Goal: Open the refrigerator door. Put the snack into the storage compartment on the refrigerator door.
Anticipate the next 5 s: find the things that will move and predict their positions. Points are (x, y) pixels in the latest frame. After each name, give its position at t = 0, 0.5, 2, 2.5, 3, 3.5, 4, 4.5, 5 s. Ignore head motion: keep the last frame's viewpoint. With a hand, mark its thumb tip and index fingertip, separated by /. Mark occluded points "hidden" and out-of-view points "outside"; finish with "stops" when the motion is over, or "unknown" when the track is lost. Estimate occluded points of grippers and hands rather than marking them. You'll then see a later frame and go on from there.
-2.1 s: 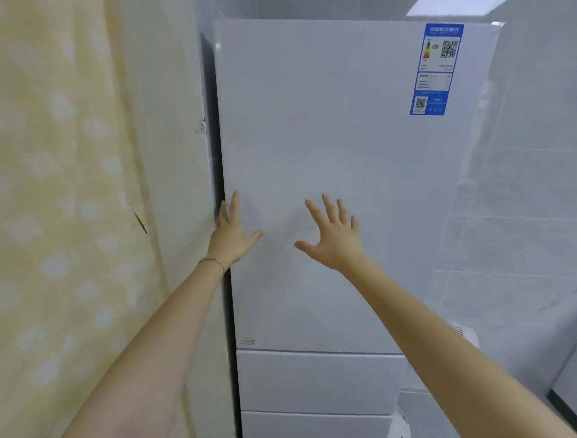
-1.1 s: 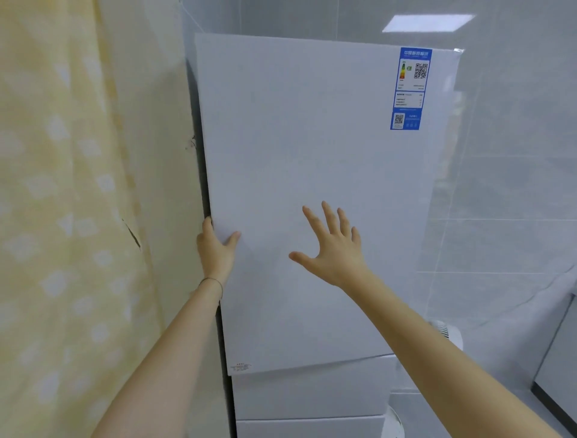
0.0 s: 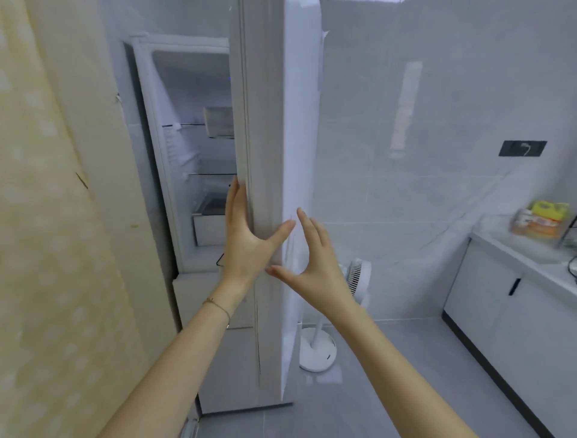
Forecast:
white refrigerator door: (281, 185) (357, 178) (457, 377) stops
left hand: (292, 218)/(244, 177) (395, 253)/(368, 200) outside outside unknown
right hand: (268, 265)/(301, 207) (385, 255)/(444, 229) outside unknown

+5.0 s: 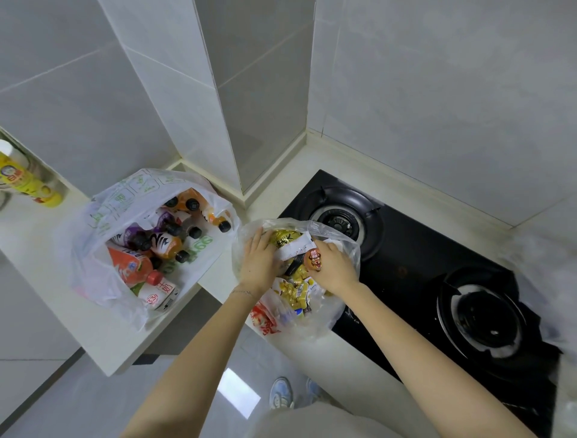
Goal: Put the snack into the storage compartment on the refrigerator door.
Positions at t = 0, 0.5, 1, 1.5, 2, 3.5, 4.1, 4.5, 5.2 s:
long white snack packet: (296, 247) (285, 211) (238, 277) outside hidden hidden hidden hidden hidden
small snack cup with brown lid: (314, 259) (320, 238) (302, 264) outside hidden hidden hidden hidden hidden
left hand: (285, 260)/(278, 247) (287, 229)/(274, 214) (250, 275)/(245, 275) outside unknown
right hand: (306, 266)/(314, 241) (305, 250)/(321, 223) (280, 283)/(294, 249) outside unknown

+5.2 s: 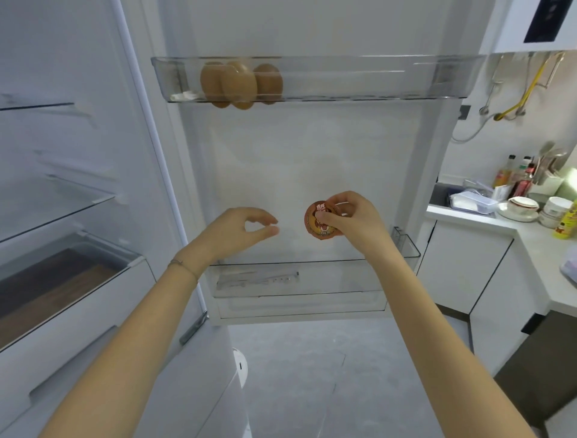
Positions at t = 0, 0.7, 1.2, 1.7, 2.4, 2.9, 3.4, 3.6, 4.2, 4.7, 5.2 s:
small snack cup with brown lid: (324, 219) (355, 99) (442, 24) (411, 52) (383, 83) (386, 77) (426, 71) (432, 72) hidden hidden hidden
left hand: (277, 228)/(278, 224) (313, 180)/(298, 140) (328, 185)/(316, 150) (353, 181)/(342, 147) (358, 181)/(346, 143) (355, 186)/(342, 150) (364, 197)/(354, 156) (394, 209)/(385, 162) outside outside outside
right hand: (317, 213)/(326, 204) (357, 80)/(362, 80) outside (424, 27)/(429, 26) (443, 51)/(416, 55) (380, 14)/(371, 71) (427, 29)/(428, 75) (453, 71)/(467, 58) outside outside outside

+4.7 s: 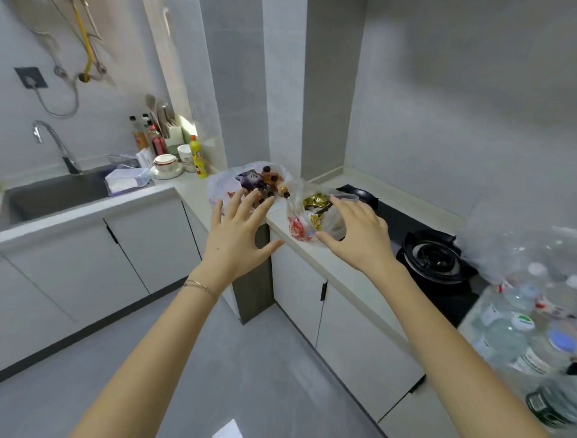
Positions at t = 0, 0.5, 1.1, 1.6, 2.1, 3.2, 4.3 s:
black stick packet with orange ends: hidden hidden (325, 210) (325, 210) (325, 210) (328, 195) (317, 182)
small white snack tubs: hidden hidden (337, 210) (337, 210) (337, 210) (337, 210) (335, 186)
left hand: (282, 236)/(270, 195) (294, 197)/(291, 175) (316, 189)/(312, 175) (322, 199)/(322, 190) (324, 209)/(326, 194) (323, 194)/(325, 194) (317, 178)/(319, 177)
right hand: (317, 228)/(333, 195) (323, 203)/(337, 181) (332, 191)/(339, 178) (332, 197)/(338, 189) (331, 204)/(339, 198) (336, 207)/(342, 205) (336, 180)/(339, 179)

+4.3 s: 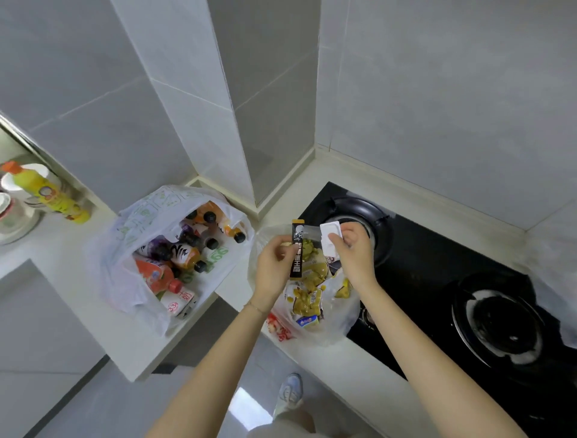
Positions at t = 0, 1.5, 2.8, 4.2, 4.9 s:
small white snack tubs: (331, 241) outside hidden hidden hidden
right hand: (332, 235)/(336, 229) outside unknown

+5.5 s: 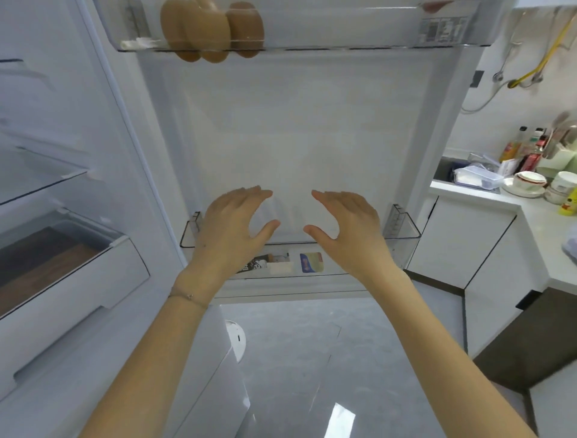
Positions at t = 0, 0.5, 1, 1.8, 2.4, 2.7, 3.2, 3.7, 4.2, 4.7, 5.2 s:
left hand: (277, 219)/(269, 196) (421, 244)/(418, 200) outside outside outside outside outside outside outside outside outside
right hand: (306, 224)/(315, 193) (442, 250)/(471, 206) outside outside outside outside outside outside outside outside outside

